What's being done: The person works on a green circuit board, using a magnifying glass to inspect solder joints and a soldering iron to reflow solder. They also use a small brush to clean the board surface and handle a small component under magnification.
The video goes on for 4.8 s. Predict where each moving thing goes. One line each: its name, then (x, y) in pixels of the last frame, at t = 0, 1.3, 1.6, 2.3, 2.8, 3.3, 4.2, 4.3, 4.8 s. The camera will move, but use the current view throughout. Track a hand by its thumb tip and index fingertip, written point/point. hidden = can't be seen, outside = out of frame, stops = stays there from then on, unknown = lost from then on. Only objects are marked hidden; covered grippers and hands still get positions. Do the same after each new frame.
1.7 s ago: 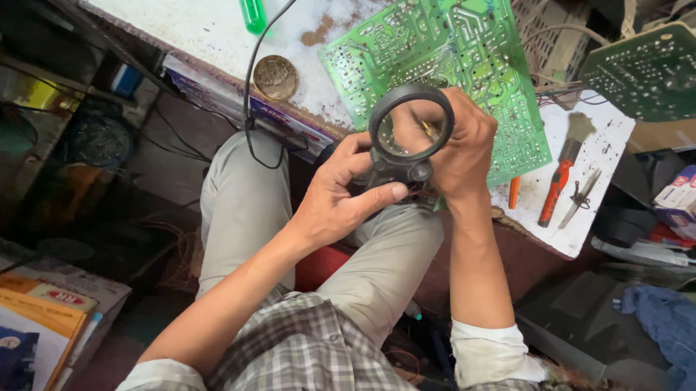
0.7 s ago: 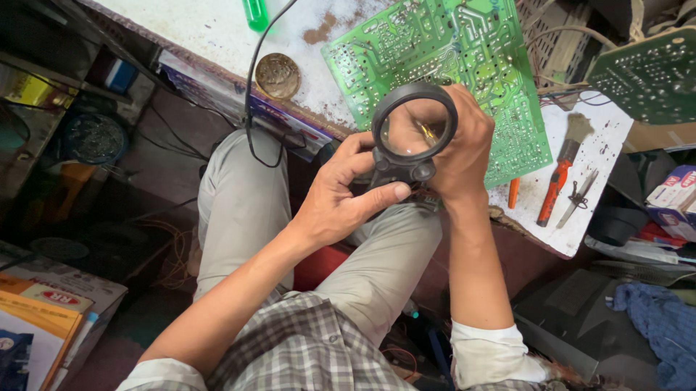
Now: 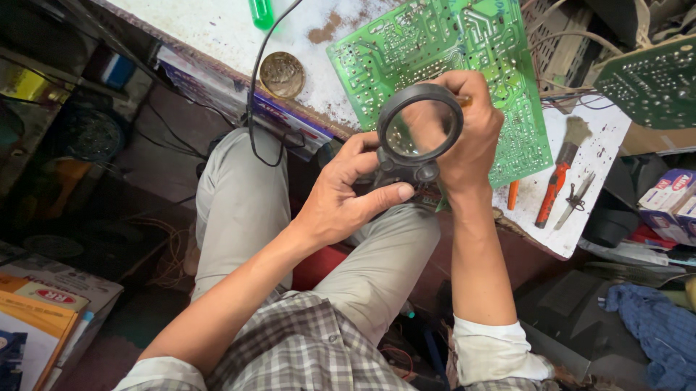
thin yellow-handled metal tool: (455, 102) (440, 114) (440, 113) (439, 115) (439, 114) (435, 113) hidden hidden hidden
right hand: (410, 97)/(438, 88) (406, 106)/(433, 105) (403, 105)/(429, 98) (400, 111)/(427, 105) (400, 110)/(428, 102) (397, 106)/(426, 101) (405, 96)/(422, 94) (406, 95)/(423, 94) (400, 98)/(420, 94)

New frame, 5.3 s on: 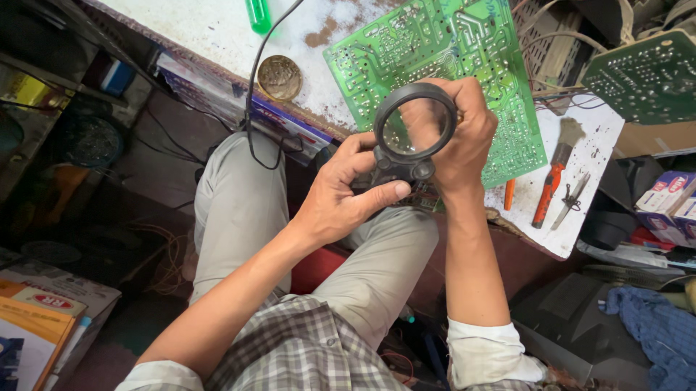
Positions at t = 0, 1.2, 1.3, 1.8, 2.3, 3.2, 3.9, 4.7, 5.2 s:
black magnifying glass: (412, 134) (408, 133) (399, 134) (360, 116) (412, 130) (408, 128) (407, 131) (420, 140) (424, 139)
thin yellow-handled metal tool: hidden hidden (442, 121) (508, 160) (573, 206) hidden hidden hidden hidden
slim orange toothbrush: (509, 193) (509, 193) (509, 193) (509, 193) (574, 195) (404, 127) (392, 132) (438, 147) (581, 159)
left hand: (403, 194)/(405, 165) (399, 190)/(398, 166) (391, 189)/(389, 166) (366, 173)/(351, 166) (404, 189)/(404, 162) (399, 188)/(403, 160) (399, 191)/(403, 162) (407, 198)/(408, 167) (409, 198)/(404, 173)
right hand: (408, 99)/(429, 95) (409, 97)/(426, 102) (413, 97)/(429, 97) (504, 155)/(506, 149) (553, 200)/(564, 197) (430, 131)/(435, 133) (428, 153)/(427, 147) (436, 153)/(443, 157) (550, 185)/(547, 186)

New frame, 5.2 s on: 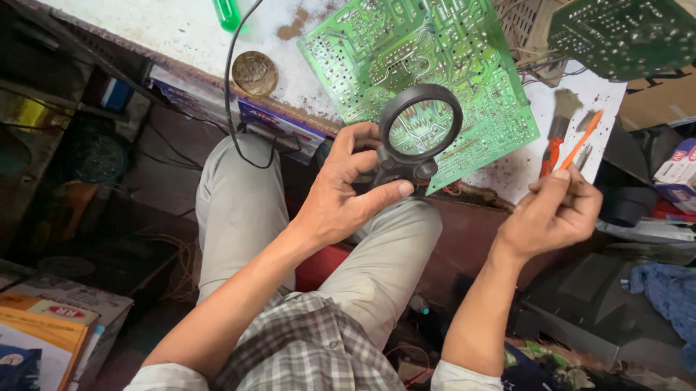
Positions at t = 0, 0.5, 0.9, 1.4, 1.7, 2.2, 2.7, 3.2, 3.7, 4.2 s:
black magnifying glass: (418, 135) (419, 141) (425, 146) (431, 149) (430, 147) (429, 146) (427, 148) (424, 150) stops
thin yellow-handled metal tool: hidden hidden (523, 146) (478, 128) (472, 125) hidden hidden hidden (468, 126) (452, 102)
slim orange toothbrush: (577, 146) (509, 188) stops
left hand: (406, 195)/(401, 170) (407, 200)/(404, 172) (412, 207)/(410, 178) (415, 212)/(410, 180) (414, 210)/(410, 178) (413, 209)/(411, 179) (410, 212)/(408, 182) stops
right hand: (556, 172)/(553, 173) (574, 169)/(567, 167) (507, 134)/(523, 133) (451, 118)/(468, 112) (437, 115)/(453, 106) (429, 116)/(447, 109) (424, 124)/(444, 114) (428, 120)/(447, 116) (438, 111)/(450, 112) (428, 106)/(438, 94)

